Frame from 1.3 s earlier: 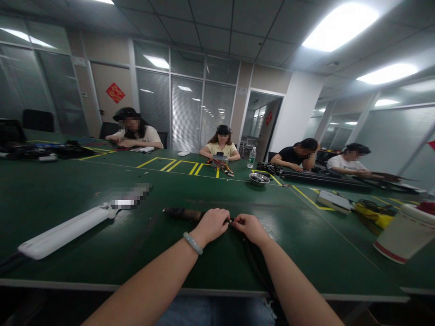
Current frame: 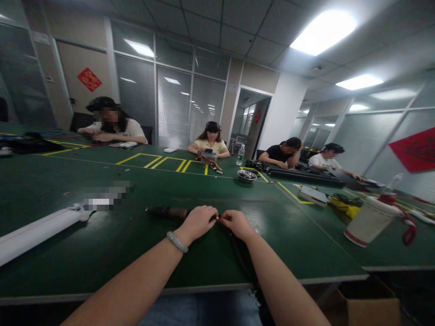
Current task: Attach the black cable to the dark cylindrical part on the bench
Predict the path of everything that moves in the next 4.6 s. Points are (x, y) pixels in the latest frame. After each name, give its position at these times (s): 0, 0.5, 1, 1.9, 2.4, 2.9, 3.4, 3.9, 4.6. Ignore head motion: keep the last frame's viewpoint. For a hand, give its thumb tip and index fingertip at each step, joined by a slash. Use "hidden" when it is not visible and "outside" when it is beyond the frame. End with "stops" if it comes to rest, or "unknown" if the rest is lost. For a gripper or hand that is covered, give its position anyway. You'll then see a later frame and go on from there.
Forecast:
dark cylindrical electric screwdriver: (181, 214) (181, 213) (181, 213) (181, 214) (181, 214) (180, 214) (237, 209) (321, 223) (321, 224)
black cable: (241, 257) (241, 256) (241, 255) (241, 257) (242, 257) (245, 264) (280, 265) (343, 311) (352, 313)
left hand: (215, 219)/(217, 219) (215, 220)/(216, 218) (215, 220)/(216, 218) (214, 220)/(216, 219) (216, 220)/(216, 219) (216, 220)/(219, 213) (217, 220)/(219, 207) (218, 222)/(219, 217) (217, 222)/(219, 216)
right hand: (221, 221)/(222, 222) (222, 221)/(221, 221) (222, 221)/(221, 221) (222, 221)/(222, 222) (221, 220)/(222, 221) (219, 218)/(222, 218) (274, 217)/(277, 220) (358, 249)/(360, 255) (352, 249)/(356, 258)

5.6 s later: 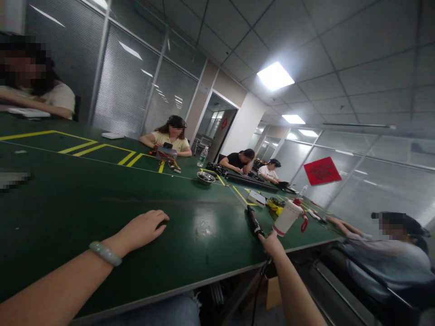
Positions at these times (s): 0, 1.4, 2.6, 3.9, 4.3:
dark cylindrical electric screwdriver: hidden (143, 215) (133, 215) (128, 219) (124, 219)
black cable: hidden (198, 249) (176, 269) (190, 263) (191, 261)
left hand: (165, 226)/(169, 221) (163, 209)/(166, 204) (159, 227)/(161, 214) (166, 230)/(170, 221) (164, 229)/(169, 219)

